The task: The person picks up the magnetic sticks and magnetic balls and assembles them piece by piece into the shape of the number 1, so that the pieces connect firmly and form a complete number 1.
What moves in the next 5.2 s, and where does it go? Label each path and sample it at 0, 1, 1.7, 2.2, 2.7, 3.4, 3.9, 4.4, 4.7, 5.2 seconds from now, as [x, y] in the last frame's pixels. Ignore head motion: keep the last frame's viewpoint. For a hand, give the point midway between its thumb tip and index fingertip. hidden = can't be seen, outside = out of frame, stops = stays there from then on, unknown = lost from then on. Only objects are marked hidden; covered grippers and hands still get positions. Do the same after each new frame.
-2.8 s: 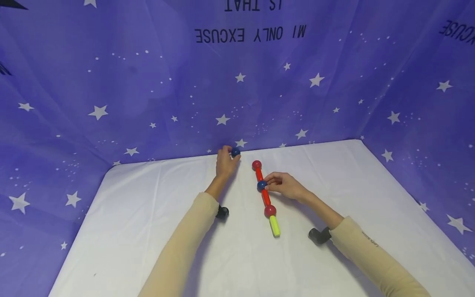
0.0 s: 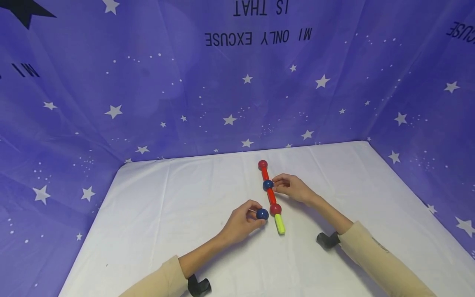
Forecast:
dark blue magnetic ball: [262, 214] [269, 226] [278, 236] [282, 241] [283, 243] [284, 241] [284, 242] [284, 242] [282, 243] [273, 245]
chain of red and yellow magnetic sticks and balls: [272, 197] [272, 197] [272, 197] [272, 196] [272, 199] [271, 199] [271, 199] [271, 199] [269, 200] [262, 201]
left hand: [263, 217] [270, 229] [278, 240] [283, 245] [283, 246] [283, 245] [281, 243] [282, 246] [280, 246] [271, 248]
right hand: [272, 187] [282, 217] [278, 223] [279, 224] [279, 226] [279, 226] [278, 226] [277, 227] [276, 227] [266, 229]

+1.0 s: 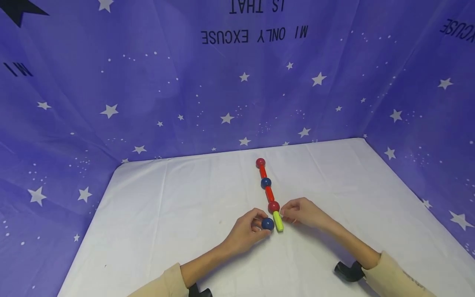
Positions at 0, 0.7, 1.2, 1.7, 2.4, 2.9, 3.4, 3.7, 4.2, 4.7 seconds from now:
dark blue magnetic ball: [267, 224] [277, 234] [281, 238] [281, 240] [283, 238] [283, 239] [282, 239] [280, 240] [272, 242] [260, 247]
chain of red and yellow magnetic sticks and balls: [270, 195] [270, 195] [270, 194] [270, 197] [269, 197] [269, 197] [269, 197] [268, 198] [260, 199] [250, 202]
left hand: [269, 227] [277, 237] [281, 242] [281, 243] [281, 242] [280, 240] [280, 243] [279, 243] [269, 245] [257, 250]
right hand: [281, 215] [276, 220] [277, 221] [277, 223] [277, 223] [277, 223] [276, 224] [274, 224] [265, 226] [253, 231]

